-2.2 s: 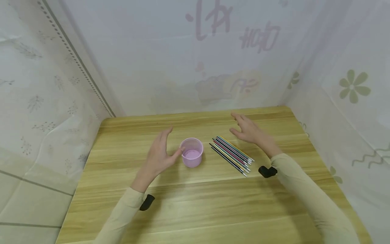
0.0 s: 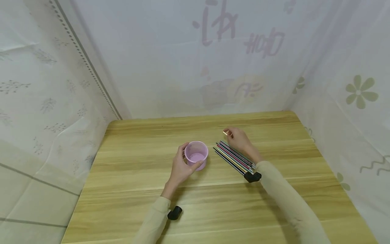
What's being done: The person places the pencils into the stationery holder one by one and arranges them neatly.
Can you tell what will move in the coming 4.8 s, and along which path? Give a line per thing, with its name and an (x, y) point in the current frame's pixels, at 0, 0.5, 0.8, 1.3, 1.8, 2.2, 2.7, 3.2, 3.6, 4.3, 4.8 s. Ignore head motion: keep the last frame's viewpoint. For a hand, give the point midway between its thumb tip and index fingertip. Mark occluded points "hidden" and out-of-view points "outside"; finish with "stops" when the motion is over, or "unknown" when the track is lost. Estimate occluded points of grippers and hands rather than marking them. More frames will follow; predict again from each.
yellow pencil: (238, 144) (236, 140) (231, 137) (229, 118) (217, 111) (205, 123) (196, 138) (196, 146) stops
right hand: (222, 134) (219, 125) (219, 118) (225, 98) (216, 90) (203, 103) (194, 120) (190, 131) (195, 132) (215, 120) (220, 129)

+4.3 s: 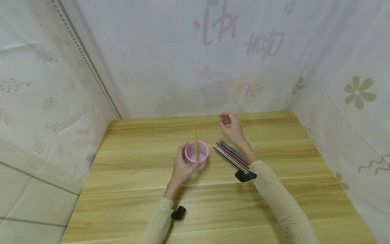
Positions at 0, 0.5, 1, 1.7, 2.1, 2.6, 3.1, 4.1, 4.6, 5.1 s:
teal striped pencil: hidden hidden hidden (239, 151) (237, 147) (229, 141) (219, 128) (198, 136) (198, 143) (198, 144)
right hand: (215, 120) (220, 129) (222, 139) (223, 142) (221, 137) (213, 127) (209, 110) (194, 118) (193, 127) (199, 130)

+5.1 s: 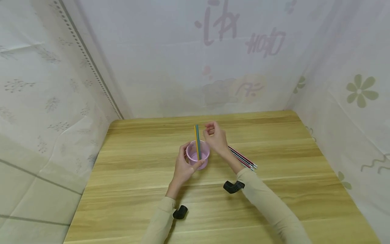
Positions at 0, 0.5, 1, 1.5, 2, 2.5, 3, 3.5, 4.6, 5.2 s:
red and black striped pencil: hidden hidden hidden hidden (239, 151) (238, 148) (232, 140) (222, 129) (203, 138) (199, 142)
right hand: (201, 129) (215, 127) (222, 132) (223, 138) (224, 141) (221, 139) (216, 126) (212, 111) (199, 121) (194, 131)

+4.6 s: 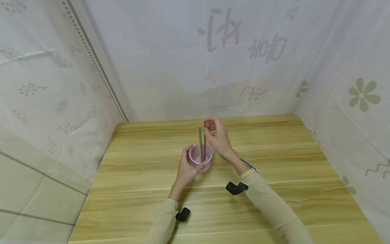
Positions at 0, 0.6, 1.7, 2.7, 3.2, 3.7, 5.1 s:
black striped pencil: hidden hidden hidden (240, 159) (241, 157) (238, 146) (201, 130)
right hand: (201, 126) (196, 135) (213, 133) (226, 148) (228, 147) (224, 134) (195, 114)

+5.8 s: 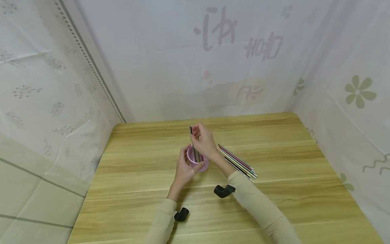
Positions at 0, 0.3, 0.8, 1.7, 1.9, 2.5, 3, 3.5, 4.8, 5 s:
dark blue striped pencil: (237, 157) (237, 157) (237, 157) (237, 157) (237, 157) (237, 157) (236, 157) (233, 151) (209, 132) (205, 132)
right hand: (187, 133) (189, 136) (200, 132) (218, 137) (220, 141) (221, 147) (222, 147) (219, 140) (203, 116) (201, 116)

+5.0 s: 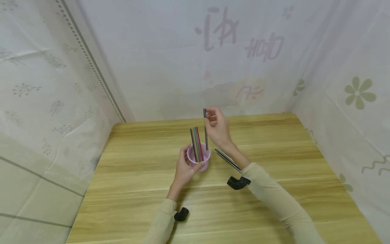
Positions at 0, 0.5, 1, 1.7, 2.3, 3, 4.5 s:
dark blue striped pencil: (206, 130) (202, 139) (202, 143) stops
red striped pencil: (235, 159) (235, 159) (235, 159) hidden hidden (236, 161) (221, 141)
right hand: (201, 115) (197, 123) (196, 130) (201, 132) (216, 137) (220, 149) (207, 124)

